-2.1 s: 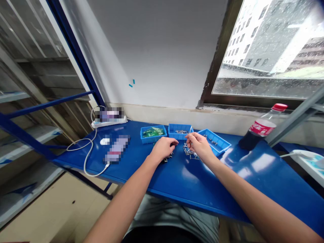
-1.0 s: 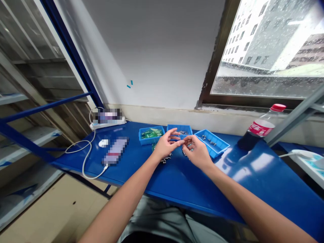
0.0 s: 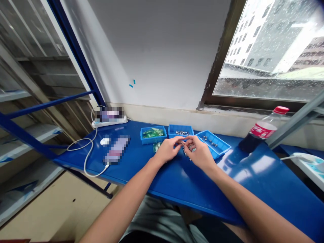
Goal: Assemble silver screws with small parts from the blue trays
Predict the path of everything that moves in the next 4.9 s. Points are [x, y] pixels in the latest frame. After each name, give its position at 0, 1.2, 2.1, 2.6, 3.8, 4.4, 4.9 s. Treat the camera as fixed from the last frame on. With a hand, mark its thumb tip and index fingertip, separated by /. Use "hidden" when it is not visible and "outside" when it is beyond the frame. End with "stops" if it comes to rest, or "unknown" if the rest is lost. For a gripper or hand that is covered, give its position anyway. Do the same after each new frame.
left hand: [182, 146]/[187, 139] [182, 144]/[184, 134] [186, 144]/[181, 143] [183, 143]/[184, 143] [179, 148]/[182, 146] [179, 144]/[183, 133] [182, 142]/[185, 135]
right hand: [185, 146]/[185, 139] [186, 143]/[185, 146] [182, 146]/[180, 149] [187, 140]/[185, 144] [187, 140]/[188, 148] [185, 145]/[183, 145] [187, 144]/[185, 142]

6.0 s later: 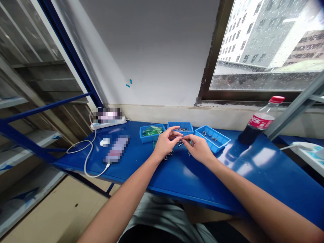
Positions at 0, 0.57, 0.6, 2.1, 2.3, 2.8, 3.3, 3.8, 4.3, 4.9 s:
left hand: [181, 138]/[180, 128] [183, 138]/[181, 139] [183, 138]/[180, 139] [184, 142]/[187, 142] [192, 159]/[193, 152] [185, 151]/[188, 153] [183, 139]/[184, 139] [183, 136]/[182, 132] [184, 141]/[185, 135] [182, 144]/[184, 132]
right hand: [183, 140]/[182, 141] [182, 141]/[180, 141] [182, 141]/[180, 141] [188, 134]/[186, 137] [191, 132]/[188, 134] [187, 132]/[186, 139] [186, 136]/[186, 137] [185, 143]/[184, 136] [185, 142]/[183, 140] [185, 141]/[185, 142]

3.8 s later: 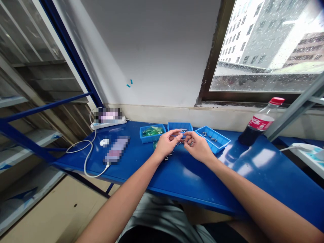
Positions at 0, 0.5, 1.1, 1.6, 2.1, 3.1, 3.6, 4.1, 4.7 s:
left hand: [183, 136]/[182, 133] [184, 141]/[185, 135] [182, 144]/[184, 133] [183, 139]/[181, 132] [182, 138]/[177, 138] [185, 140]/[185, 138] [183, 139]/[181, 138] [183, 142]/[185, 137] [176, 145]/[180, 143]
right hand: [185, 143]/[184, 136] [185, 142]/[183, 140] [185, 141]/[185, 143] [183, 141]/[181, 143] [182, 141]/[181, 142] [182, 141]/[182, 143] [182, 141]/[179, 141] [188, 133]/[185, 136] [188, 130]/[187, 137]

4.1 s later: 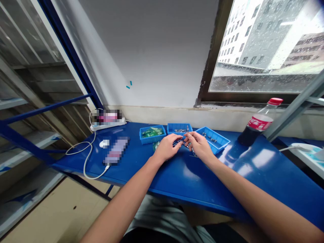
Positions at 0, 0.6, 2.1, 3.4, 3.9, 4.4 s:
left hand: [183, 143]/[185, 138] [176, 146]/[180, 144] [181, 141]/[182, 131] [181, 139]/[184, 140] [181, 142]/[180, 141] [181, 138]/[181, 135]
right hand: [188, 134]/[185, 137] [188, 130]/[187, 138] [182, 144]/[181, 143] [183, 143]/[182, 143] [182, 141]/[182, 139] [185, 138]/[185, 141]

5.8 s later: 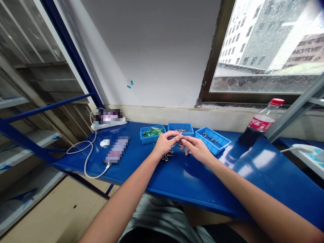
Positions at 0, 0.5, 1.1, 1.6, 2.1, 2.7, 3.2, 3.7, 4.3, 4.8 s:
left hand: [182, 137]/[181, 137] [183, 139]/[184, 138] [183, 139]/[178, 139] [183, 139]/[183, 138] [180, 147]/[183, 143] [179, 140]/[181, 138] [182, 137]/[181, 136] [182, 140]/[185, 137] stops
right hand: [183, 141]/[178, 141] [183, 142]/[181, 143] [180, 145]/[180, 143] [183, 142]/[181, 143] [188, 132]/[187, 139] [184, 141]/[182, 140] [185, 139]/[186, 139] [184, 139]/[184, 140] [184, 143]/[184, 137] [184, 142]/[184, 141]

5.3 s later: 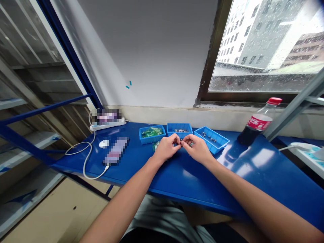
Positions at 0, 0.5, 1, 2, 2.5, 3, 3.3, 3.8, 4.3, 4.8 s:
silver screw with small fitting: [181, 142] [181, 139] [180, 139] [182, 139] [183, 136] hidden hidden hidden hidden hidden
left hand: [180, 146]/[179, 145] [181, 137]/[177, 132] [181, 138]/[178, 138] [183, 139]/[185, 137] [179, 139]/[181, 139] [174, 144]/[177, 143] [173, 147]/[178, 147] [173, 147]/[179, 147] [173, 145]/[177, 145] [180, 142]/[176, 140]
right hand: [182, 143]/[183, 144] [182, 141]/[183, 144] [181, 141]/[180, 142] [182, 141]/[181, 141] [184, 135]/[183, 137] [181, 139]/[183, 146] [181, 141]/[182, 146] [181, 142]/[181, 146] [181, 142]/[182, 146] [185, 143]/[181, 143]

